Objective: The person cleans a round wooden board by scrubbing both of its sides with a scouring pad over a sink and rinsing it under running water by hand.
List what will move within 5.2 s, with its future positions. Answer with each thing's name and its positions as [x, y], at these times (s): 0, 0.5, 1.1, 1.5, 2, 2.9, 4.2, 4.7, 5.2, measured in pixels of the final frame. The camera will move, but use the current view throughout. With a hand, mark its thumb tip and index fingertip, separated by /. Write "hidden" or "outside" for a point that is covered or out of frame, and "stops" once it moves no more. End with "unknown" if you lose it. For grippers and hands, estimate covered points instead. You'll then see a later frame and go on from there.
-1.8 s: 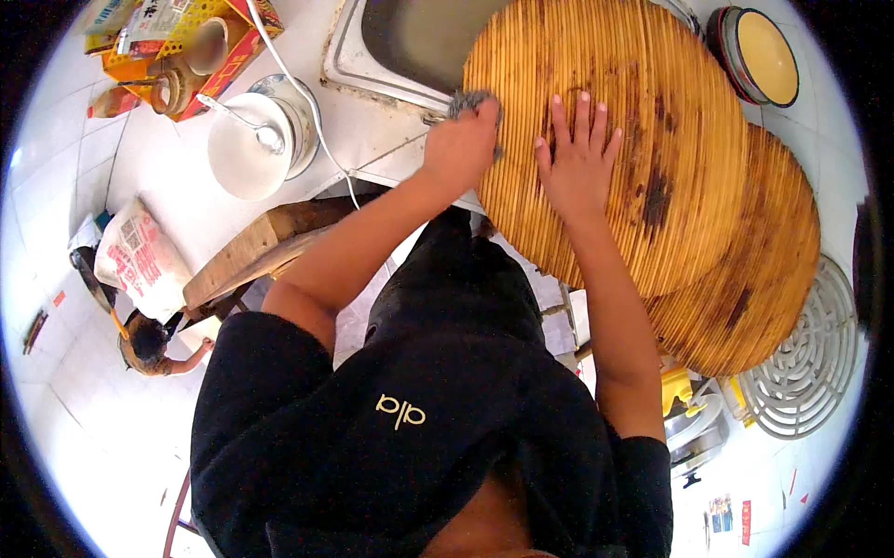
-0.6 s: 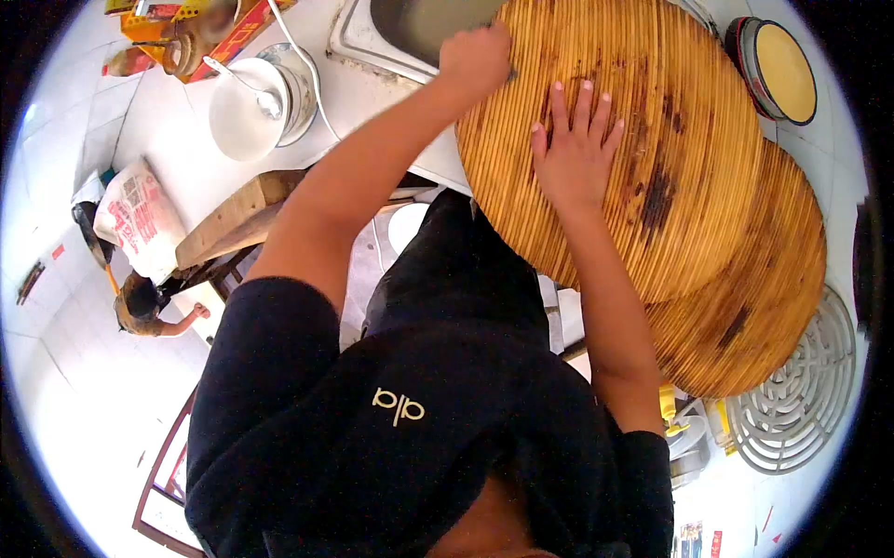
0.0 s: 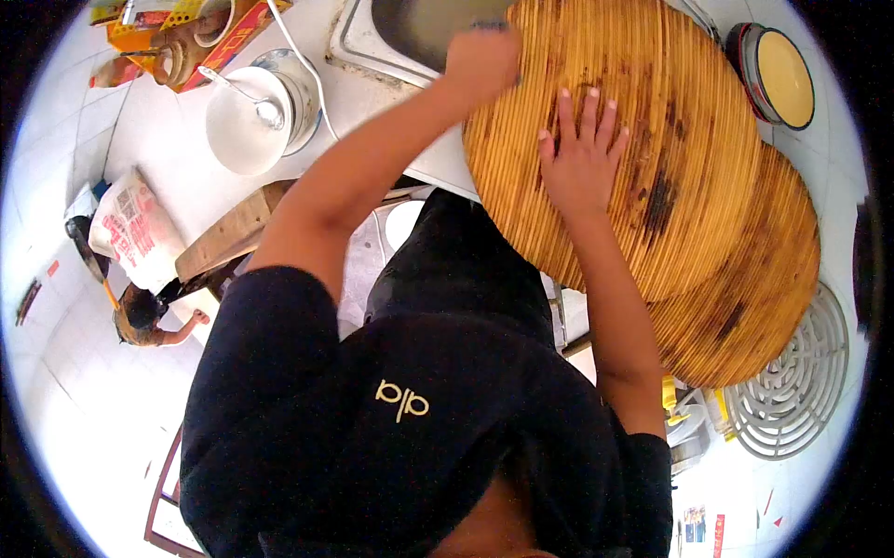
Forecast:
round slatted wooden board: [613, 139] [593, 124] [570, 108] [600, 110] [618, 120] [639, 149] [616, 189] [629, 198] [638, 199]
grey steel wool scouring pad: [492, 33] [446, 13] outside outside [552, 4] outside [644, 94] outside [662, 25]
left hand: [508, 63]/[502, 50] outside [461, 40]/[482, 20] [498, 27]/[496, 2] outside outside [610, 124]/[627, 102] outside [664, 51]/[658, 34]

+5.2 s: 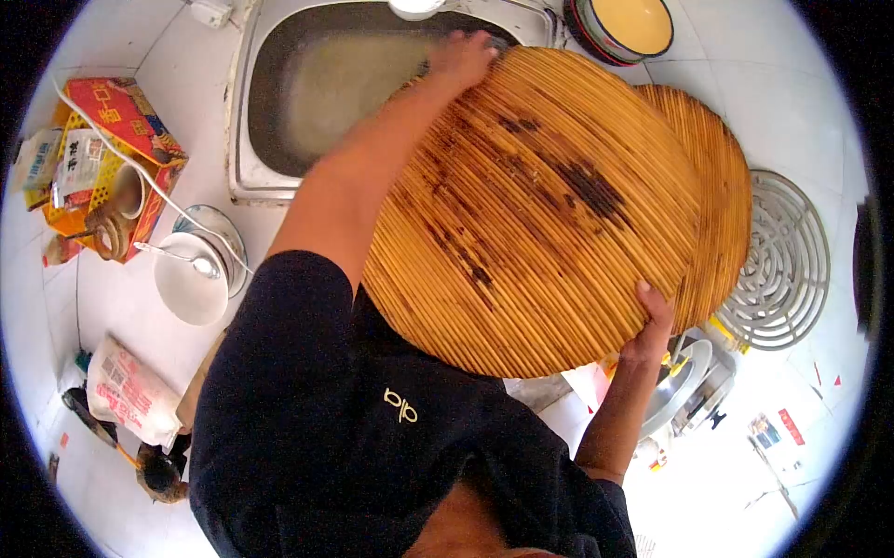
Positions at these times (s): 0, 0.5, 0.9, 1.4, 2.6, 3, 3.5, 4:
round slatted wooden board: [528, 212] [534, 214] [539, 215] [543, 216] [631, 209] [634, 211] [666, 197] [563, 239]
grey steel wool scouring pad: [482, 46] [524, 41] [349, 96] [659, 207] [336, 121] stops
left hand: [506, 60]/[497, 46] [529, 53]/[525, 35] [349, 76]/[340, 68] [656, 211]/[655, 189] [416, 112]/[440, 123] [508, 10]/[508, 24] [452, 91]/[466, 98] [440, 42]/[446, 63]
right hand: [643, 284]/[649, 257] [639, 285]/[647, 259] [645, 279]/[649, 259] [648, 271]/[653, 253] [660, 382]/[679, 351] [788, 310]/[765, 275] [707, 350]/[705, 318] [727, 323]/[724, 296]

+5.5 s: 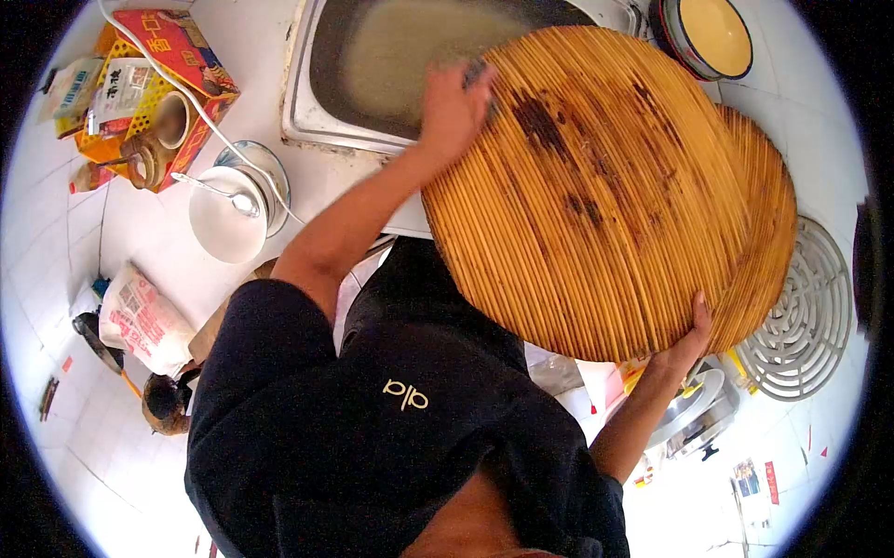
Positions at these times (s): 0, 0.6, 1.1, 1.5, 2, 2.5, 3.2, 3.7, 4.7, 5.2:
round slatted wooden board: [587, 194] [590, 192] [589, 186] [589, 186] [589, 185] [580, 177] [586, 183] [592, 186] stops
grey steel wool scouring pad: [476, 81] [402, 37] [561, 130] [575, 132] [427, 38] [602, 75] [578, 65] [553, 32] [564, 39] [620, 80]
left hand: [482, 87]/[483, 65] [420, 42]/[405, 26] [558, 126]/[581, 101] [574, 106]/[590, 83] [423, 37]/[421, 17] [604, 87]/[607, 71] [579, 70]/[581, 62] [552, 41]/[557, 33] [564, 42]/[573, 38] [612, 81]/[619, 78]
right hand: [701, 296]/[699, 280] [704, 294]/[710, 277] [698, 287]/[707, 273] [699, 285]/[706, 273] [698, 291]/[711, 272] [688, 274]/[704, 259] [697, 274]/[711, 259] [704, 275]/[721, 261] stops

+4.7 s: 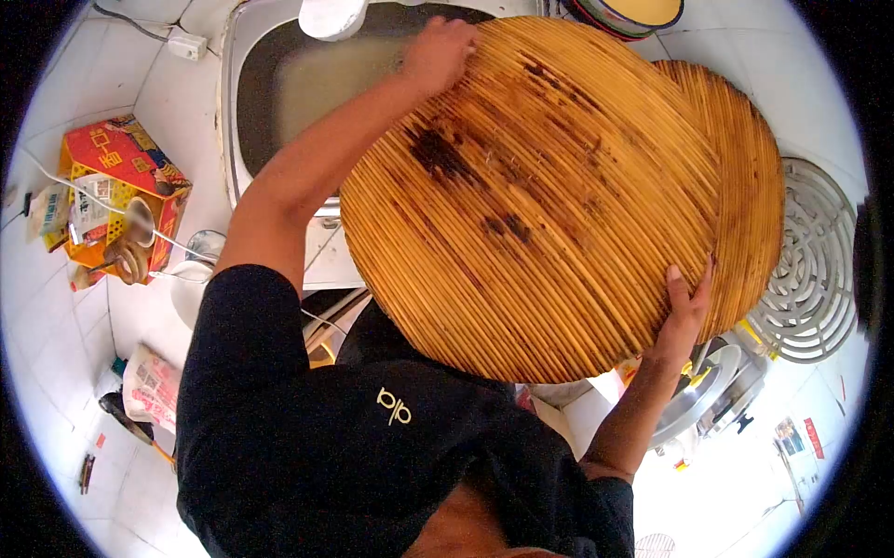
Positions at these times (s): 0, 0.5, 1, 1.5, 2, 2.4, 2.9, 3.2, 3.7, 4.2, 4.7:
round slatted wooden board: [529, 199] [530, 199] [522, 194] [525, 191] [526, 193] [532, 196] [542, 202] [532, 209] [533, 216] stops
grey steel wool scouring pad: [464, 49] [522, 76] [333, 90] [497, 28] [479, 31] [528, 28] [568, 34] [493, 26] [346, 82] [469, 82] [435, 62]
left hand: [467, 51]/[476, 44] [519, 78]/[527, 73] [337, 79]/[323, 65] [509, 38]/[507, 23] [503, 41]/[500, 30] [536, 31]/[534, 20] [576, 43]/[579, 28] [504, 38]/[504, 20] [359, 79]/[340, 65] [475, 97]/[473, 74] [433, 70]/[430, 56]
right hand: [676, 267]/[698, 245] [675, 266]/[696, 243] [674, 239]/[690, 208] [670, 232]/[691, 201] [673, 232]/[697, 196] [674, 231]/[697, 197] [679, 228]/[707, 189] [681, 243]/[703, 204] [692, 259]/[699, 231] [689, 257]/[695, 235] [697, 260]/[706, 234]

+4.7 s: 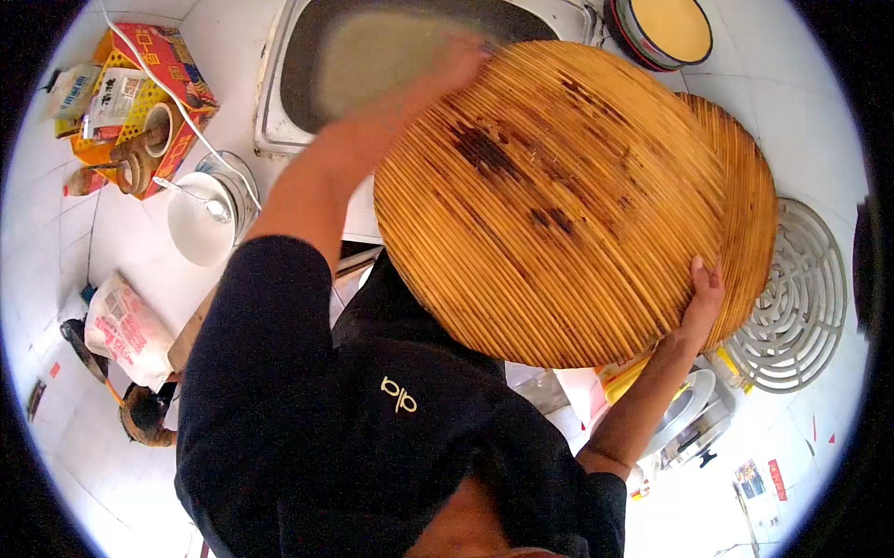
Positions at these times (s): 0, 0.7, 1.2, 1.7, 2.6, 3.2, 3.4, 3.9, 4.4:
round slatted wooden board: [549, 204] [557, 175] [556, 176] [543, 175] [534, 171] [535, 183] stops
grey steel wool scouring pad: [483, 50] [509, 161] [515, 156] [371, 73] [545, 118] [371, 57] [506, 92] [575, 112] [534, 53]
left hand: [480, 57]/[480, 44] [506, 166]/[502, 120] [510, 163]/[512, 130] [375, 70]/[363, 49] [530, 120]/[542, 99] [379, 53]/[362, 34] [514, 109]/[511, 73] [568, 110]/[564, 85] [538, 58]/[529, 43]
right hand: [694, 261]/[703, 243] [683, 266]/[697, 258] [683, 266]/[698, 259] [625, 289]/[637, 275] [603, 284]/[619, 273] [629, 287]/[649, 274] stops

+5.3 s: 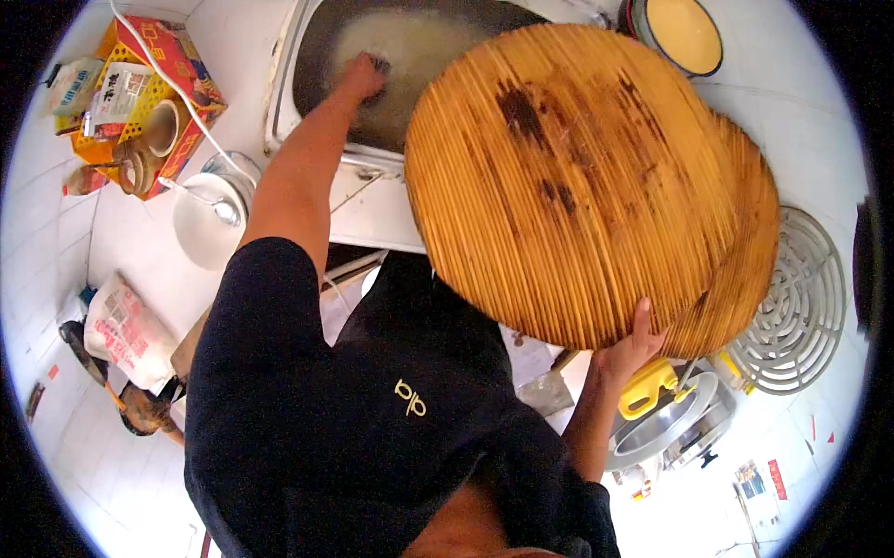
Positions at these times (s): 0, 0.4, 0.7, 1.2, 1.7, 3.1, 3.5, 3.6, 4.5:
round slatted wooden board: [571, 186] [562, 183] [562, 182] [560, 181] [556, 183] [513, 173] [404, 184] [370, 191] [228, 172]
grey steel wool scouring pad: [377, 73] [517, 175] [483, 85] [401, 42] [434, 165] hidden hidden hidden hidden
left hand: [386, 78]/[372, 58] [505, 174]/[504, 136] [489, 102]/[482, 75] [411, 43]/[397, 31] [436, 179]/[428, 143] [368, 58]/[383, 70] [226, 128]/[247, 127] [187, 157]/[207, 151] [57, 241]/[74, 236]
right hand: [647, 300]/[671, 291] [631, 298]/[655, 288] [628, 294]/[653, 288] [627, 297]/[648, 292] [623, 296]/[638, 289] [637, 259]/[641, 242] [582, 191]/[571, 182] [551, 166]/[543, 164] [388, 103]/[377, 79]

